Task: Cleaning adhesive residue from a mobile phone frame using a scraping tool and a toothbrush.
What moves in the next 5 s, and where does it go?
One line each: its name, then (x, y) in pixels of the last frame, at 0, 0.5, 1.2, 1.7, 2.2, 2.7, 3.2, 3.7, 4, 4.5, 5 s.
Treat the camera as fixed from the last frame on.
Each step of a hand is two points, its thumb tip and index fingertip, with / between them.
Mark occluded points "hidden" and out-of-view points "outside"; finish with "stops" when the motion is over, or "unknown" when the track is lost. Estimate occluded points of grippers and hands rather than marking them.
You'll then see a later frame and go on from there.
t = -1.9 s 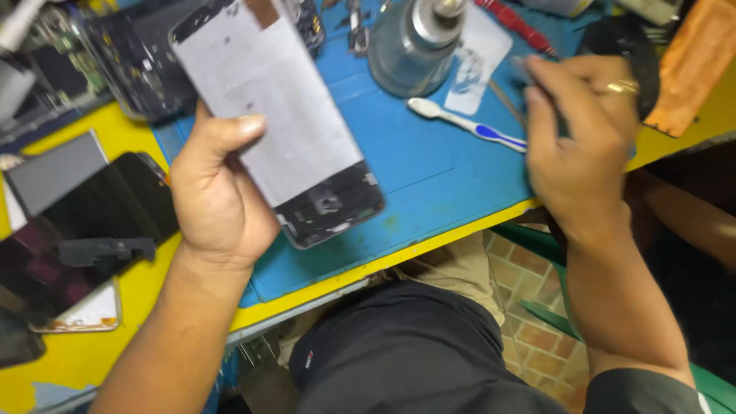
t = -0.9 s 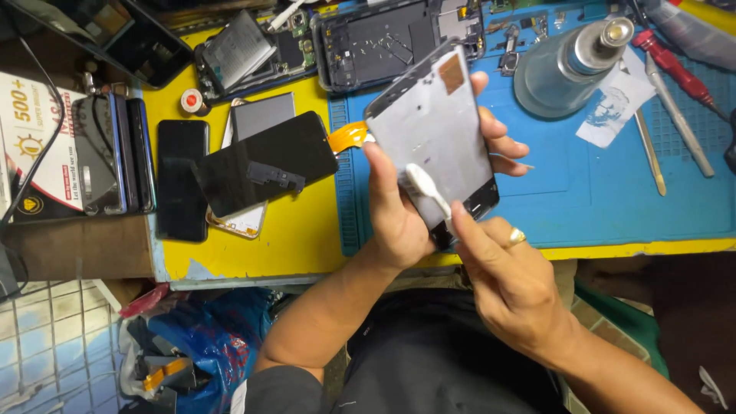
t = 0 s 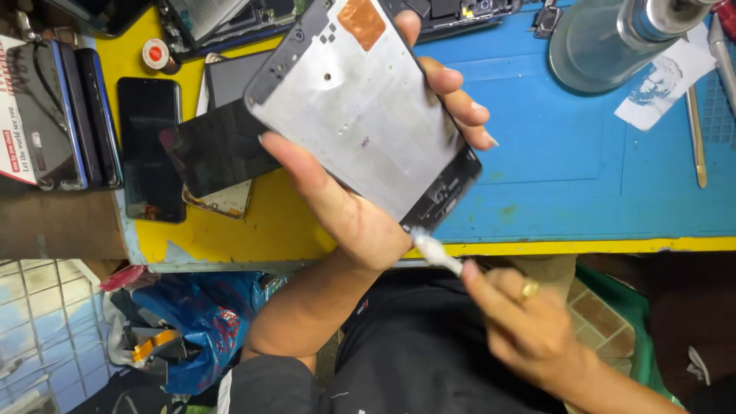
phone frame with silver plate: (362, 115) (374, 123) (431, 123) (411, 127) (415, 141) (457, 165) (464, 167) (473, 177) (472, 188) (483, 189) (489, 200)
white and blue toothbrush: (462, 269) (485, 268) (497, 247) (590, 223) (573, 205) (571, 227) (613, 264) (526, 291) (629, 267) (545, 319) (527, 321)
left hand: (263, 143)/(412, 24) (267, 131)/(424, 36) (343, 92)/(505, 59) (316, 109)/(488, 56) (332, 106)/(481, 77) (391, 102)/(523, 119) (406, 101)/(517, 99) (419, 116)/(530, 133) (424, 116)/(526, 135) (430, 123)/(531, 136) (451, 126)/(550, 166)
right hand: (513, 286)/(485, 255) (542, 285)/(504, 254) (542, 245)/(504, 242) (628, 228)/(586, 204) (617, 214)/(571, 188) (606, 229)/(566, 223) (554, 243)/(570, 215) (510, 241)/(517, 240) (570, 223)/(580, 244) (512, 265)/(518, 245) (517, 279)/(525, 261)

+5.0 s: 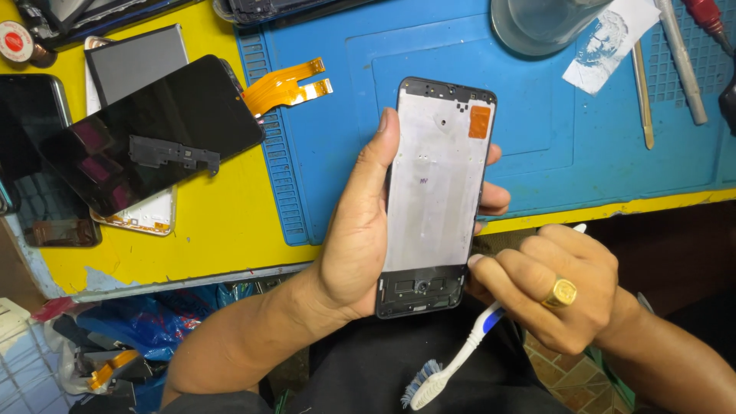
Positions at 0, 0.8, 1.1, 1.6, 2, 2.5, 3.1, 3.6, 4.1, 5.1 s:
phone frame with silver plate: (435, 198) (435, 199) (434, 211) (439, 233) (437, 224) (437, 240) (442, 242) (437, 255) (395, 176) (262, 139)
white and blue toothbrush: (485, 322) (524, 241) (529, 254) (667, 145) (615, 154) (589, 161) (534, 179) (523, 188) (463, 205) (465, 268)
left hand: (382, 117)/(496, 154) (386, 124)/(492, 140) (391, 134)/(494, 149) (390, 152)/(505, 183) (394, 162)/(495, 178) (386, 190)/(477, 189) (397, 195)/(484, 207) (406, 198)/(488, 212) (330, 184)/(433, 125) (133, 178)/(286, 31)
right hand: (472, 278)/(479, 257) (549, 249)/(524, 226) (574, 241)/(538, 222) (665, 150)/(677, 118) (623, 172)/(620, 160) (576, 182)/(589, 169) (542, 192)/(528, 192) (596, 187)/(540, 160) (497, 234)/(484, 187) (469, 284)/(463, 259)

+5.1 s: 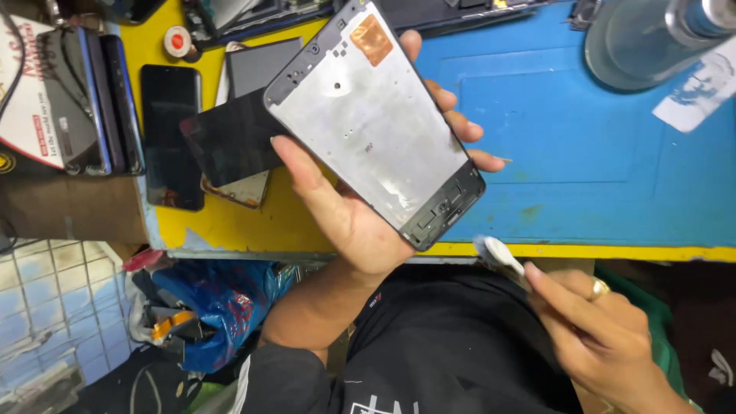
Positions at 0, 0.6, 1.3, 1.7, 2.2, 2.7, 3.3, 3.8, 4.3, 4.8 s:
phone frame with silver plate: (375, 127) (407, 150) (474, 192) (476, 201) (496, 217) (487, 208) (498, 206) (512, 212) (511, 227) (515, 223)
white and blue toothbrush: (527, 278) (550, 223) (553, 308) (579, 230) (621, 170) outside outside (553, 239) (571, 232) (566, 266)
left hand: (275, 145)/(411, 39) (322, 142)/(459, 73) (407, 147)/(533, 142) (422, 144)/(540, 155) (457, 155)/(551, 169) (445, 144)/(555, 167) (458, 139)/(571, 168) (487, 144)/(575, 180) (495, 152)/(579, 196) (499, 146)/(581, 201)
right hand: (528, 295)/(527, 268) (563, 255)/(552, 235) (510, 287)/(521, 215) (610, 257)/(574, 224) (649, 199)/(628, 175) outside outside (596, 244)/(556, 227) (602, 245)/(560, 222) (599, 273)/(564, 249)

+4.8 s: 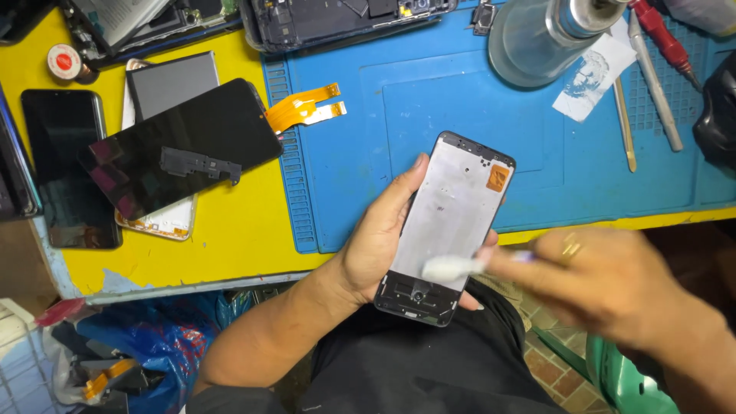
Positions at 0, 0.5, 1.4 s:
white and blue toothbrush: (497, 261) (507, 274) (526, 205)
left hand: (421, 157)/(499, 201) (419, 160)/(499, 203) (397, 166)/(481, 186)
right hand: (526, 263)/(492, 246) (532, 275)/(504, 252) (552, 221)/(532, 195)

